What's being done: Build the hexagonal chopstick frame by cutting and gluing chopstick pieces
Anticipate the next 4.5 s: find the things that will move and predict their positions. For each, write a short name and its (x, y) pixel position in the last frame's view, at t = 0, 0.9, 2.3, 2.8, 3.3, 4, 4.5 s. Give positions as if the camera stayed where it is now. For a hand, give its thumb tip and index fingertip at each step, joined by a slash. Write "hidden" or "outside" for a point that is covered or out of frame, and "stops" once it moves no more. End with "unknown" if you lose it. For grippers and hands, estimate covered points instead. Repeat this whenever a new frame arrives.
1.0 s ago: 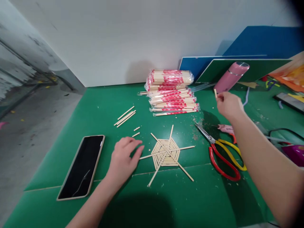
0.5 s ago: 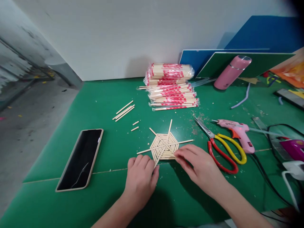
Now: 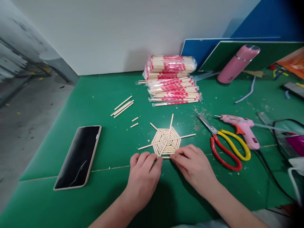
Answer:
short wooden chopstick piece: (166, 158) (172, 155) stops
left hand: (159, 164)/(163, 159) (158, 167)/(164, 158) (164, 162)/(169, 156) (160, 159)/(166, 159) (161, 157)/(163, 159) (159, 155)/(161, 157) (160, 154)/(161, 157)
right hand: (175, 159)/(171, 160) (183, 157)/(182, 155) (185, 156)/(182, 155) (185, 156)/(183, 156) stops

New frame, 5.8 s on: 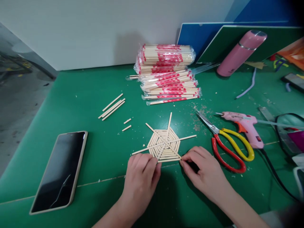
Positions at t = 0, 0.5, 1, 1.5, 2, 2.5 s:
short wooden chopstick piece: (169, 160) (170, 161) (171, 164) (174, 173) (162, 154) (171, 155)
left hand: (157, 165)/(158, 162) (161, 168)/(165, 168) (162, 162)/(166, 166) (170, 177)/(171, 186) (167, 152)/(164, 154) (177, 156)/(173, 156)
right hand: (185, 161)/(183, 164) (204, 158)/(202, 153) (216, 150)/(214, 146) (234, 145)/(230, 138) (236, 145)/(231, 135) unknown

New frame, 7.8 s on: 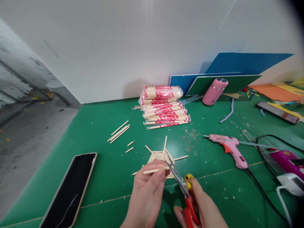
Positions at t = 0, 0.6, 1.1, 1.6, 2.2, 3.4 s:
short wooden chopstick piece: (157, 170) (158, 169) (159, 169) (156, 171) (164, 170) (171, 195)
scissors with red and yellow handles: hidden (187, 187) (188, 188) (186, 190) hidden (206, 153)
left hand: (163, 171)/(163, 171) (161, 168)/(162, 168) (162, 169)/(163, 171) (163, 171)/(161, 169) (169, 171)/(170, 171) (180, 196)/(182, 199)

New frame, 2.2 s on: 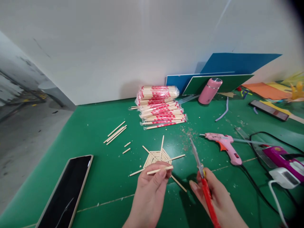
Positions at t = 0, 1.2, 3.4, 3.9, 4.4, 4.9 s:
short wooden chopstick piece: (160, 170) (168, 194) (166, 198) stops
pink hot glue gun: (225, 141) hidden (184, 170) (178, 189) stops
left hand: (165, 170)/(166, 170) (177, 194)/(178, 197) (162, 204)/(165, 201) (161, 204)/(164, 204) stops

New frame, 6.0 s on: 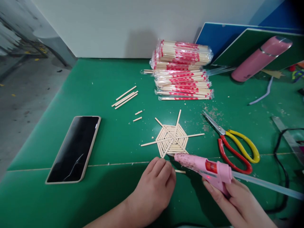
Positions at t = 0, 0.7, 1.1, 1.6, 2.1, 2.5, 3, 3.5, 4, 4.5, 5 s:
pink hot glue gun: (212, 171) (213, 170) (219, 170) (226, 172) (230, 172) (233, 173) (236, 173) (236, 170) (237, 171) stops
right hand: (209, 188)/(202, 179) (209, 186)/(203, 182) (216, 189)/(209, 183) (221, 190)/(219, 191) (225, 192)/(220, 189) (228, 193)/(222, 185) (231, 192)/(225, 186) (229, 188)/(226, 190) (231, 191)/(231, 197) (233, 192)/(233, 196) (233, 193)/(234, 200)

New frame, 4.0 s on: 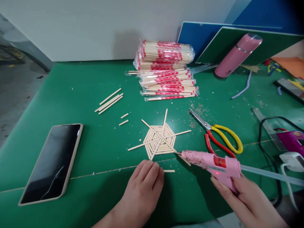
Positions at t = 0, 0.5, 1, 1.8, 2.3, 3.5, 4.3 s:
short wooden chopstick piece: (165, 171) (165, 171) (165, 171) (166, 168) (167, 158) (163, 155) (162, 155)
pink hot glue gun: (220, 166) (222, 167) (221, 167) (255, 125) (244, 119) (237, 119) (237, 119)
left hand: (161, 179)/(163, 173) (161, 179)/(163, 173) (161, 179)/(164, 173) (160, 176)/(165, 170) (161, 164)/(166, 161) (151, 158)/(153, 156) (152, 158)/(153, 158)
right hand: (217, 185)/(218, 191) (219, 186)/(219, 190) (219, 186)/(221, 193) (245, 133)/(246, 131) (239, 132)/(254, 120) (174, 159)/(171, 147) (173, 159)/(169, 156)

